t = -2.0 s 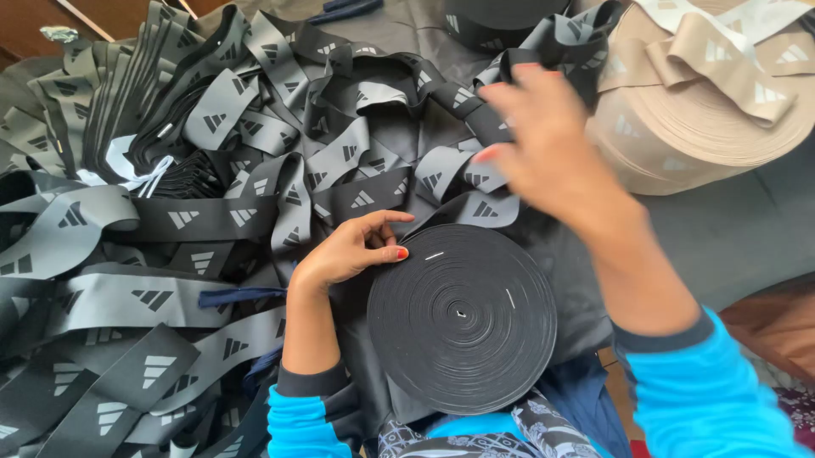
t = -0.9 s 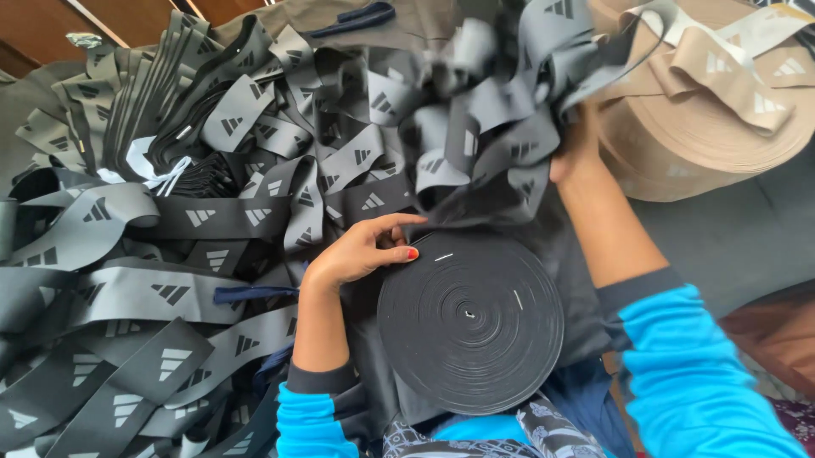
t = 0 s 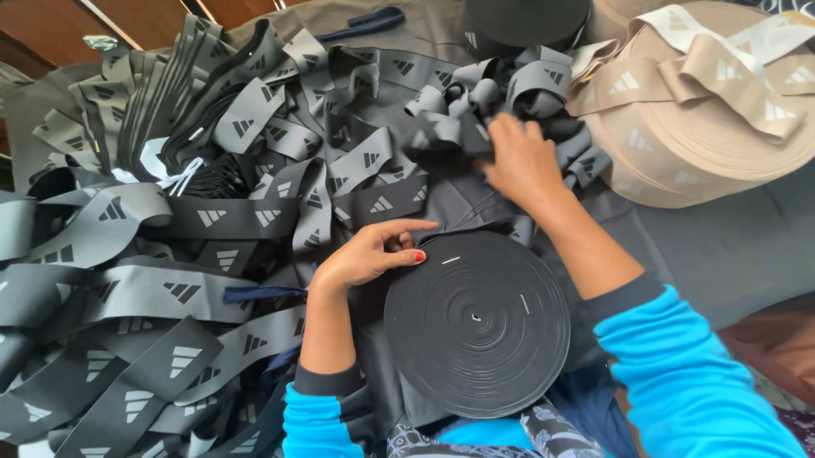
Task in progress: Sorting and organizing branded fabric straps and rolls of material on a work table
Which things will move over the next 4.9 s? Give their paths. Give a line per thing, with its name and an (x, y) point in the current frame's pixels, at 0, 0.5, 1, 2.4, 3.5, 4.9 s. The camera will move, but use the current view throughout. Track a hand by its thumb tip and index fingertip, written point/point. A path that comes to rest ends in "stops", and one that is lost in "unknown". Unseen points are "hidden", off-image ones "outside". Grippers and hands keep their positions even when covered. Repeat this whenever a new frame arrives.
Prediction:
large black elastic roll: (476, 323) (476, 323) (476, 323) (475, 324) (476, 321) (478, 302)
tangled grey and black logo strap: (503, 117) (510, 91) (519, 101) stops
left hand: (424, 258)/(430, 228) (424, 255)/(435, 229) (423, 255)/(434, 228) (424, 256)/(429, 228) (424, 241)/(439, 235) (427, 230)/(441, 220)
right hand: (481, 167)/(493, 137) (561, 67)/(540, 64) (475, 199)/(447, 134) (448, 293)/(455, 230) (494, 310)/(508, 260) (500, 281)/(513, 234)

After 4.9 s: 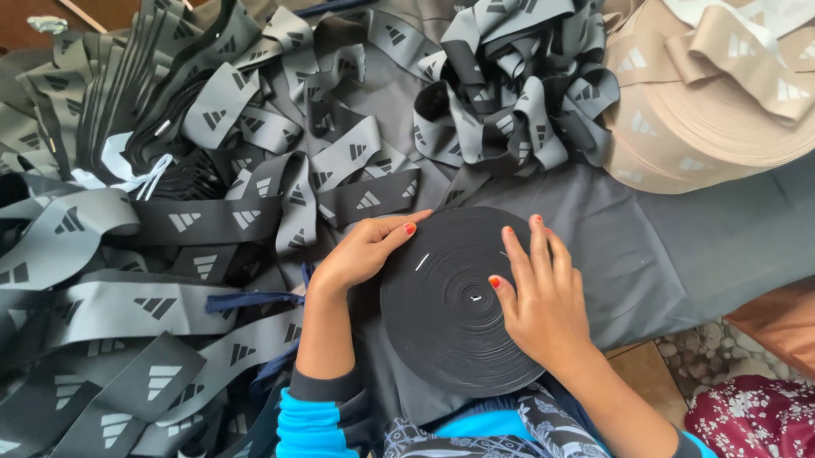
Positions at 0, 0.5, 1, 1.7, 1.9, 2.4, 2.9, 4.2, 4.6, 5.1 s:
tangled grey and black logo strap: (516, 92) (516, 92) (516, 92) (516, 92) (516, 92) (493, 92) (517, 102) (523, 106) (524, 116) (516, 109)
left hand: (417, 229)/(432, 216) (415, 225)/(427, 215) (412, 227)/(427, 213) (413, 228)/(428, 222) (417, 230)/(431, 222) (412, 232)/(427, 216) (412, 231)/(428, 209) (412, 233)/(429, 212) (412, 232)/(429, 215) (412, 230)/(422, 200)
right hand: (495, 279)/(508, 229) (479, 269)/(466, 222) (467, 258)/(481, 199) (465, 261)/(458, 212) (467, 211)/(477, 170) (562, 67)/(550, 56) (623, 89)/(586, 32) outside (409, 178)/(432, 146) (492, 131)/(504, 80)

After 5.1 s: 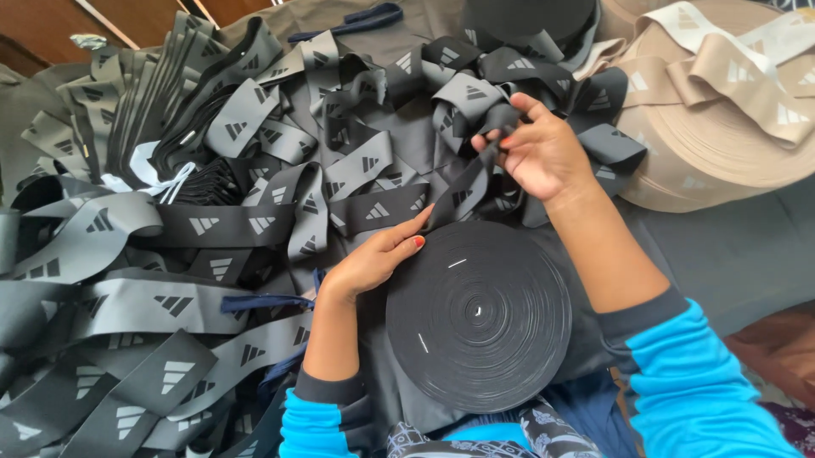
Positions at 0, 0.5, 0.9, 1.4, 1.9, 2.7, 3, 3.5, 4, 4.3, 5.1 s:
tangled grey and black logo strap: (522, 127) (517, 133) (517, 135) (528, 128) (494, 121) (485, 131) (495, 114) (500, 123) (504, 129) (507, 132) (527, 124)
left hand: (421, 241)/(432, 212) (421, 239)/(438, 215) (421, 241)/(440, 217) (421, 243)/(439, 216) (422, 245)/(439, 222) (422, 241)/(440, 223) (422, 243)/(440, 226) (421, 242)/(440, 226) (420, 240)/(432, 207) (420, 241)/(439, 217) (421, 242)/(440, 217)
right hand: (500, 147)/(511, 100) (530, 102)/(544, 65) (509, 110)/(492, 98) (462, 184)/(463, 96) (515, 128)/(492, 84) (509, 121)/(527, 70) (434, 201)/(432, 128) (504, 123)/(511, 84) (532, 111)/(551, 106) (578, 129)/(589, 115) (627, 111)/(637, 36)

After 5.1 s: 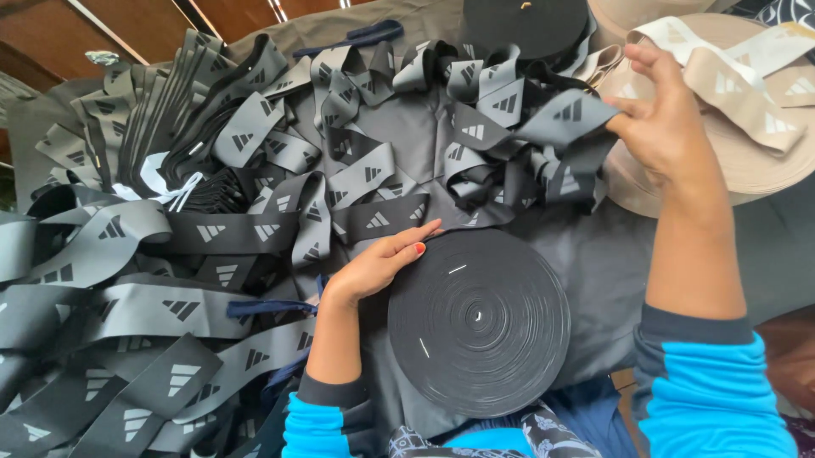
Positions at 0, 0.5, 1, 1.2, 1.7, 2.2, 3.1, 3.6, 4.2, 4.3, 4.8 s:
tangled grey and black logo strap: (522, 134) (512, 128) (505, 96) (507, 94) (492, 124) stops
left hand: (420, 248)/(438, 224) (421, 249)/(437, 226) (421, 248)/(437, 228) (419, 248)/(434, 227) (420, 249)/(431, 215) (410, 222)/(436, 233) (429, 240)/(443, 239) stops
right hand: (618, 121)/(625, 49) (479, 204)/(481, 174) (560, 73)/(585, 78) (563, 76)/(575, 61) (481, 237)/(482, 185) (395, 429)/(366, 343) (483, 290)/(504, 240) (450, 294)/(458, 226) (491, 290)/(513, 233) (494, 289)/(512, 240) (483, 281)/(485, 230)

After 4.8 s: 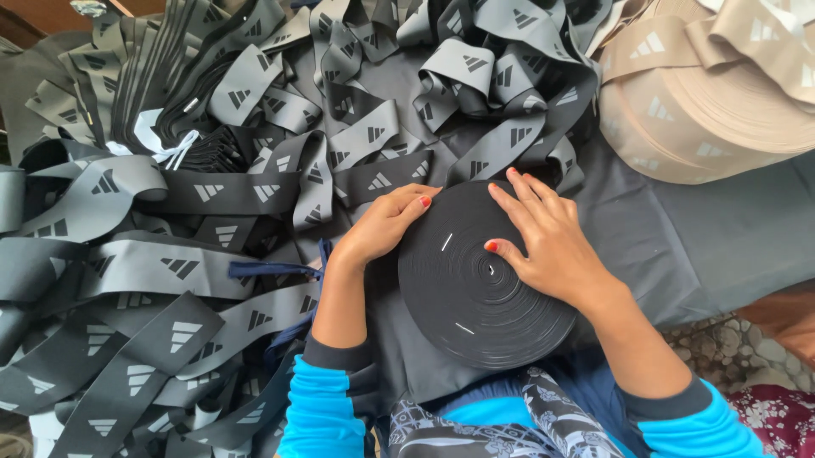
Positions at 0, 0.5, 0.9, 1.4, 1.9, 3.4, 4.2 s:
large black elastic roll: (490, 274) (490, 274) (486, 274) (482, 276) (482, 276) (496, 242) (490, 240)
left hand: (431, 197)/(445, 203) (428, 198)/(445, 189) (426, 194)/(441, 183) (424, 196)/(439, 184) (419, 195)/(444, 190) (417, 175)/(422, 178) (401, 170)/(398, 159)
right hand: (488, 243)/(491, 190) (497, 227)/(512, 170) (511, 232)/(525, 186) (467, 229)/(463, 179) (597, 259)/(608, 226) (445, 344)/(417, 323) (496, 197)/(512, 136)

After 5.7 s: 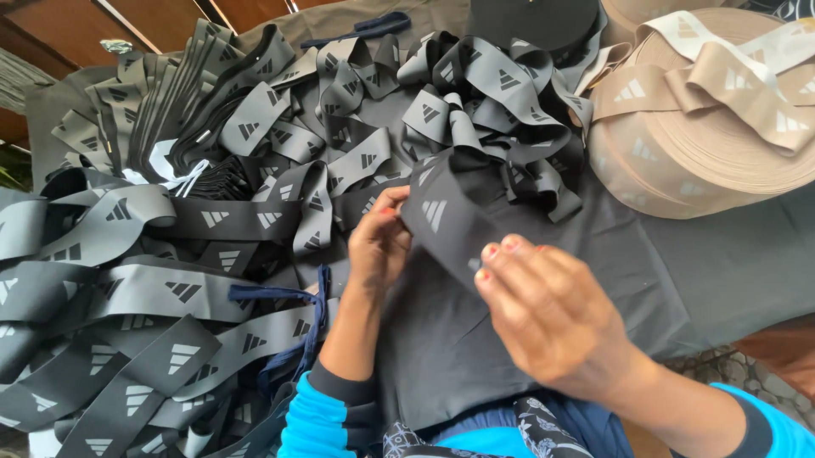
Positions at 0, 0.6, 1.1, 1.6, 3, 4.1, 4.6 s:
large black elastic roll: (466, 235) (475, 284) (478, 275) (482, 276) (482, 274) (450, 304) (450, 303)
tangled grey and black logo strap: (490, 121) (490, 121) (490, 121) (490, 121) (490, 121) (490, 121) (465, 111)
left hand: (393, 215)/(411, 195) (392, 201)/(432, 206) (405, 215)/(389, 183) (402, 257)/(394, 233) (406, 261)/(407, 223) (406, 222)/(417, 203) (406, 217)/(415, 194)
right hand: (485, 291)/(482, 273) (418, 378)/(390, 347) (430, 366)/(412, 346) (481, 291)/(460, 263) (416, 333)/(441, 305) (457, 264)/(461, 215) (450, 135)/(463, 96)

